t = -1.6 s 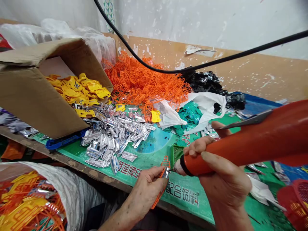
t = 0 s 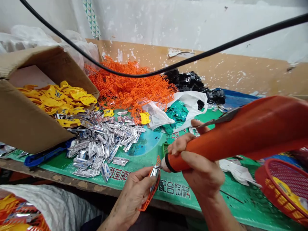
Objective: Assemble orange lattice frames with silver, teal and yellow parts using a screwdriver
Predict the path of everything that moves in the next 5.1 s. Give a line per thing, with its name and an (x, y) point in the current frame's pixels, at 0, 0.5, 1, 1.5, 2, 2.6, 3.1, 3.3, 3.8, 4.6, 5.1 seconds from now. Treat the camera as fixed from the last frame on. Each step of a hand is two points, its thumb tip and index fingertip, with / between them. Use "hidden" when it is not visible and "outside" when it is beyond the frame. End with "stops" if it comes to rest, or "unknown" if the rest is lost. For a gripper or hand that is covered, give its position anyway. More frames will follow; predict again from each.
orange electric screwdriver: (241, 136) (215, 128) (209, 129) (209, 129) (208, 128) (210, 129) (220, 127) (235, 126) (252, 133) (252, 129) (264, 127)
orange lattice frame with silver and teal parts: (154, 182) (152, 176) (152, 175) (155, 175) (156, 174) (156, 174) (157, 175) (158, 176) (161, 179) (161, 178) (165, 171)
left hand: (160, 175)/(162, 173) (156, 167)/(155, 168) (154, 166)/(150, 172) (155, 163)/(151, 171) (155, 163)/(152, 170) (155, 162)/(152, 168) (155, 166)/(156, 159) (158, 166)/(162, 164) (168, 171)/(171, 173) (166, 167)/(170, 171) (170, 162)/(175, 165)
right hand: (182, 151)/(195, 123) (179, 140)/(183, 139) (176, 140)/(179, 141) (175, 140)/(179, 141) (174, 141)/(178, 140) (176, 142)/(179, 142) (184, 139)/(186, 139) (191, 138)/(196, 135) (198, 150)/(210, 123) (199, 142)/(209, 122) (204, 139)/(211, 121)

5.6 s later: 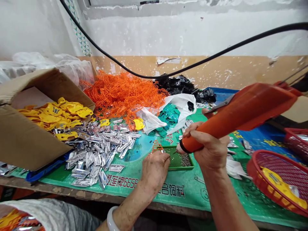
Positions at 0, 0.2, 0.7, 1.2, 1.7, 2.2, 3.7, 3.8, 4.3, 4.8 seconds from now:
orange electric screwdriver: (238, 114) (243, 117) (241, 129) (228, 131) (230, 132) (214, 139) (208, 139) (210, 139) (212, 145) (207, 149)
orange lattice frame with silver and teal parts: (157, 151) (158, 150) (156, 181) (153, 184) (153, 182) (151, 183) (152, 185) (152, 186) (157, 196) (154, 193)
left hand: (166, 158)/(170, 163) (166, 158)/(171, 161) (161, 169)/(166, 173) (159, 172)/(164, 178) (153, 172)/(160, 171) (149, 173)/(150, 169) (153, 171)/(155, 174) (153, 172)/(155, 174) (152, 176)/(154, 181) (153, 174)/(156, 177)
right hand: (192, 131)/(197, 130) (194, 133)/(199, 131) (194, 145)/(202, 125) (181, 149)/(189, 128) (182, 150)/(191, 127) (167, 164)/(174, 135) (161, 161)/(166, 157) (163, 161)/(168, 155) (169, 167)/(176, 139) (171, 168)/(177, 144)

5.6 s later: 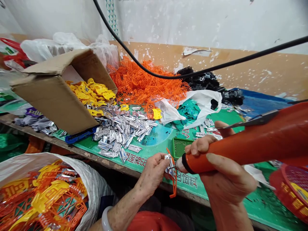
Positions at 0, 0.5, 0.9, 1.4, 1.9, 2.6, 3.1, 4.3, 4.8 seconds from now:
orange electric screwdriver: (253, 141) (253, 147) (256, 154) (256, 152) (261, 143) (283, 113) (301, 88) stops
orange lattice frame with silver and teal parts: (172, 173) (171, 174) (172, 174) (172, 174) (170, 168) (171, 165) (161, 156) (155, 162) (169, 164)
yellow plastic hood piece: (157, 114) (157, 114) (157, 114) (157, 114) (157, 114) (157, 114) (157, 114) (158, 142) (171, 146)
left hand: (173, 159)/(174, 162) (173, 160)/(174, 165) (174, 161)/(174, 168) (171, 163)/(173, 167) (170, 158)/(171, 161) (169, 156)/(170, 156) (154, 159)/(155, 145) (147, 146)/(159, 142) (177, 148)/(179, 146)
right hand: (208, 154)/(219, 134) (193, 158)/(209, 129) (191, 162)/(198, 150) (182, 161)/(191, 149) (209, 156)/(226, 131) unknown

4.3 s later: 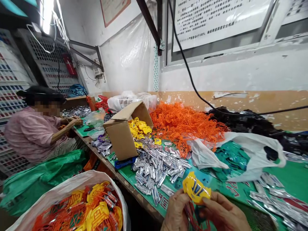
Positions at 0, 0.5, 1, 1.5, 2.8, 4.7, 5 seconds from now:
orange lattice frame with silver and teal parts: (196, 213) (214, 224) outside (220, 224) (209, 202) outside outside
yellow plastic hood piece: (196, 188) (215, 199) (226, 210) (271, 223) outside outside outside
left hand: (187, 190)/(198, 189) (222, 203)/(225, 202) outside (232, 221)/(232, 207) outside/(246, 229) outside outside

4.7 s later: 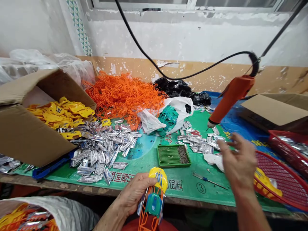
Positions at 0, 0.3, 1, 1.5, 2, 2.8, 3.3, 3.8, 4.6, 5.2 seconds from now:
orange electric screwdriver: (229, 100) (237, 96) (185, 127) (181, 129) (180, 130) (197, 125) (202, 135) (201, 137) (216, 134) (186, 131)
orange lattice frame with silver and teal parts: (153, 205) (153, 206) (151, 200) (152, 199) (152, 198) (154, 200) (154, 201) (156, 202) (153, 203) (154, 198)
yellow plastic hood piece: (158, 178) (157, 178) (153, 175) (154, 173) (153, 172) (153, 174) (154, 175) (155, 175) (152, 175) (153, 171)
left hand: (162, 180)/(163, 188) (161, 180)/(162, 187) (157, 174)/(158, 183) (158, 172)/(157, 182) (158, 173)/(157, 181) (157, 175)/(158, 182) (156, 175)/(159, 183) (158, 177)/(158, 186) (155, 177)/(156, 184) (155, 173)/(158, 177)
right hand: (215, 140)/(227, 132) (222, 107)/(231, 95) (166, 138)/(169, 137) (163, 139)/(166, 139) (162, 141)/(165, 139) (171, 138)/(175, 131) (167, 150)/(176, 126) (166, 152)/(176, 132) (177, 147)/(186, 127) (166, 139)/(170, 139)

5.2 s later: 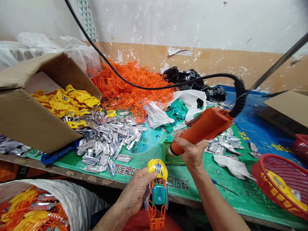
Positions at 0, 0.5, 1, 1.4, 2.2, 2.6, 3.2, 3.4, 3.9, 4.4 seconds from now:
orange electric screwdriver: (201, 130) (198, 130) (228, 128) (237, 145) (233, 147) (231, 148) (227, 149) (230, 142) (208, 131) (201, 130)
left hand: (161, 171)/(163, 175) (160, 169)/(162, 172) (158, 168)/(161, 170) (158, 169)/(159, 171) (159, 169)/(160, 171) (160, 169)/(160, 173) (159, 169)/(159, 171) (158, 167)/(160, 169) (161, 170)/(163, 173) (163, 174)/(166, 180)
right hand: (175, 136)/(181, 137) (174, 137)/(177, 137) (188, 136)/(196, 124) (186, 157)/(199, 134) (179, 156)/(193, 133) (177, 156)/(188, 140) (175, 158)/(187, 141) (185, 153)/(197, 127) (179, 136)/(185, 135) (175, 137)/(179, 136)

